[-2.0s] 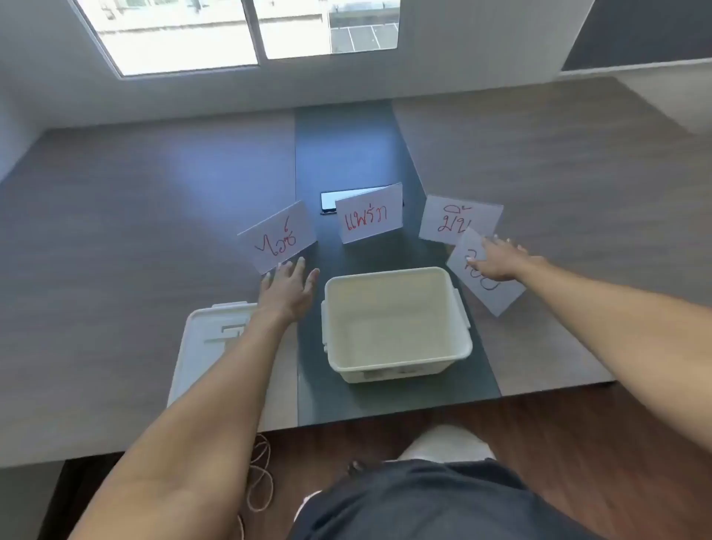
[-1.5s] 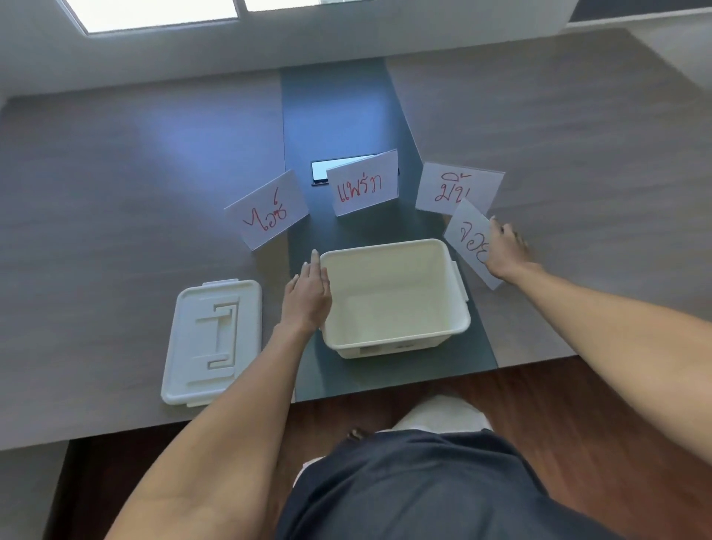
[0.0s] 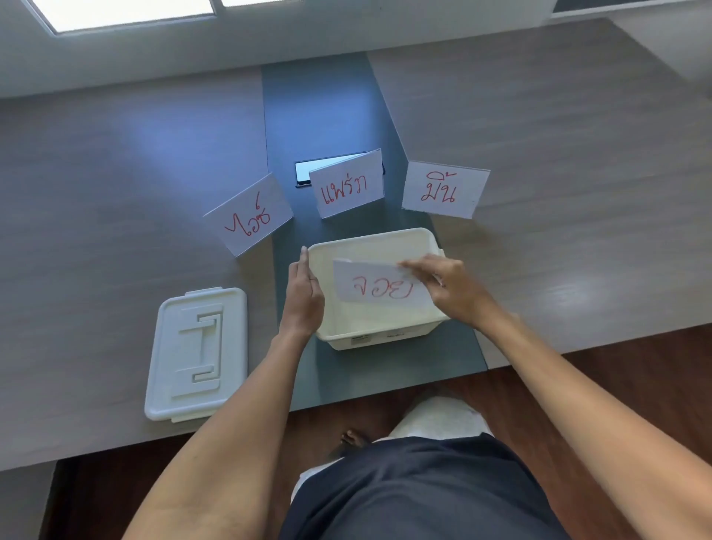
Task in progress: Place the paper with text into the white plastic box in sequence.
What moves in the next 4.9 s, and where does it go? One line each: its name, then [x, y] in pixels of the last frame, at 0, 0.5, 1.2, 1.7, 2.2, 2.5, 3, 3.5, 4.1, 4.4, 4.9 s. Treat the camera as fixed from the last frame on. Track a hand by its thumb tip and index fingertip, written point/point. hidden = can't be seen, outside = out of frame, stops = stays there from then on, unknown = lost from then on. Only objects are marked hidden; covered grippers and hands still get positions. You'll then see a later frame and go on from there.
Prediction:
white paper card with red text จอย: [384, 284] [386, 324] [386, 324] [386, 324] [386, 324] [386, 324] hidden hidden hidden hidden hidden
white paper card with red text มิ้น: [444, 189] [444, 189] [444, 189] [443, 189] [420, 152] [388, 178] [382, 313] [384, 322] stops
white paper card with red text แพร่วา: [347, 184] [347, 184] [347, 184] [347, 184] [347, 184] [347, 184] [347, 184] [347, 184] [347, 180] [350, 185] [364, 154]
right hand: [420, 272]/[403, 262] [414, 274]/[395, 277] [458, 185]/[468, 162] [469, 189]/[468, 187] [451, 142]/[446, 142] [432, 168]/[417, 162] [411, 297]/[396, 296] [381, 203]/[369, 198] [361, 171]/[350, 153] [374, 167]/[363, 171] [382, 138]/[374, 133]

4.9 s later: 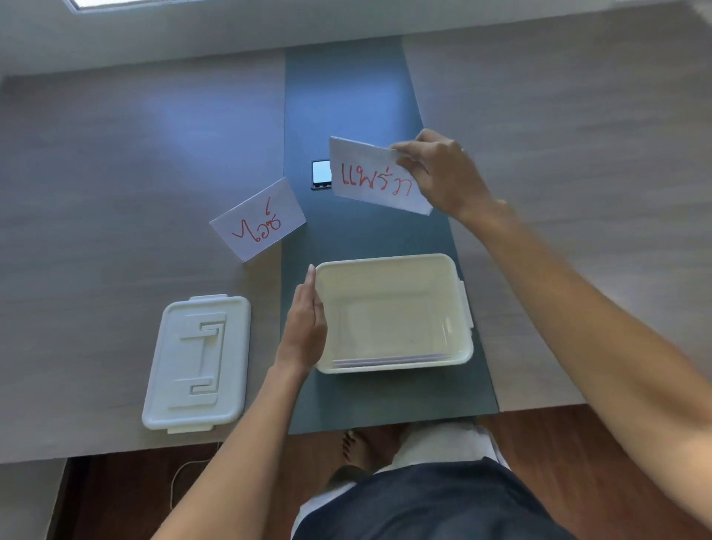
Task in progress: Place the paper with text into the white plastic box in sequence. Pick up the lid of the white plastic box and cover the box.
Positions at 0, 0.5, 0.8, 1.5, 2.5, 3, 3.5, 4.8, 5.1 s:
white paper card with red text แพร่วา: [380, 176] [389, 309] [385, 355] [390, 352] [390, 352] [390, 352] [390, 352] hidden hidden
white paper card with red text ไอซ์: [259, 219] [259, 219] [259, 219] [259, 219] [276, 196] [344, 197] [382, 313] [391, 347] [391, 347]
left hand: [312, 296]/[309, 266] [315, 294]/[310, 267] [311, 296]/[309, 267] [314, 296]/[308, 267] [313, 296]/[307, 266] [314, 294]/[310, 268] [315, 291]/[311, 266] [194, 323]/[169, 298] [154, 380]/[120, 374]
right hand: [402, 158]/[394, 150] [409, 295]/[403, 284] [403, 350]/[395, 349] [304, 206]/[301, 202] [316, 178]/[299, 180] [375, 179]/[360, 170] [417, 296]/[396, 290] [271, 264]/[271, 237] [216, 298]/[218, 272]

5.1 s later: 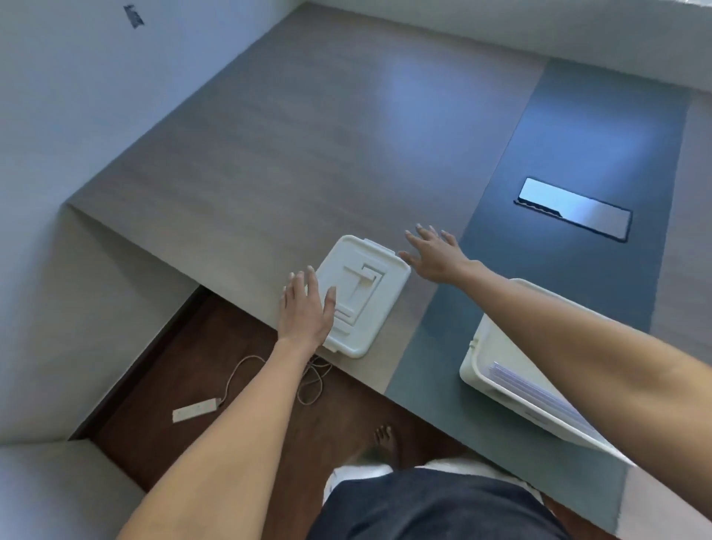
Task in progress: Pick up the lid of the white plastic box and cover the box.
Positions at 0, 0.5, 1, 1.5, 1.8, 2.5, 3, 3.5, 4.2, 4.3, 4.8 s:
white plastic lid with handle: [354, 295] [348, 293] [360, 281] [473, 237] [559, 273] [579, 365] [569, 364] [562, 360] [561, 354] stops
white plastic box: [534, 376] [534, 376] [534, 376] [534, 376] [534, 376] [534, 376] [534, 376] [534, 376] [534, 376] [534, 376] [509, 394]
left hand: [331, 288]/[307, 268] [324, 327]/[303, 327] [318, 310]/[317, 316] [404, 234]/[394, 235] [482, 237]/[467, 216] [508, 310]/[499, 287] [496, 313]/[491, 295] [496, 308]/[481, 296] [493, 302]/[479, 301] [494, 301]/[480, 301] [489, 306]/[480, 297]
right hand: [402, 252]/[410, 231] [372, 264]/[385, 248] [391, 241]/[402, 256] [544, 213]/[552, 231] [638, 267]/[663, 281] [675, 383]/[677, 416] [660, 384]/[659, 407] [650, 377]/[647, 390] [642, 371]/[646, 379] [645, 371]/[643, 382] [657, 381]/[646, 371]

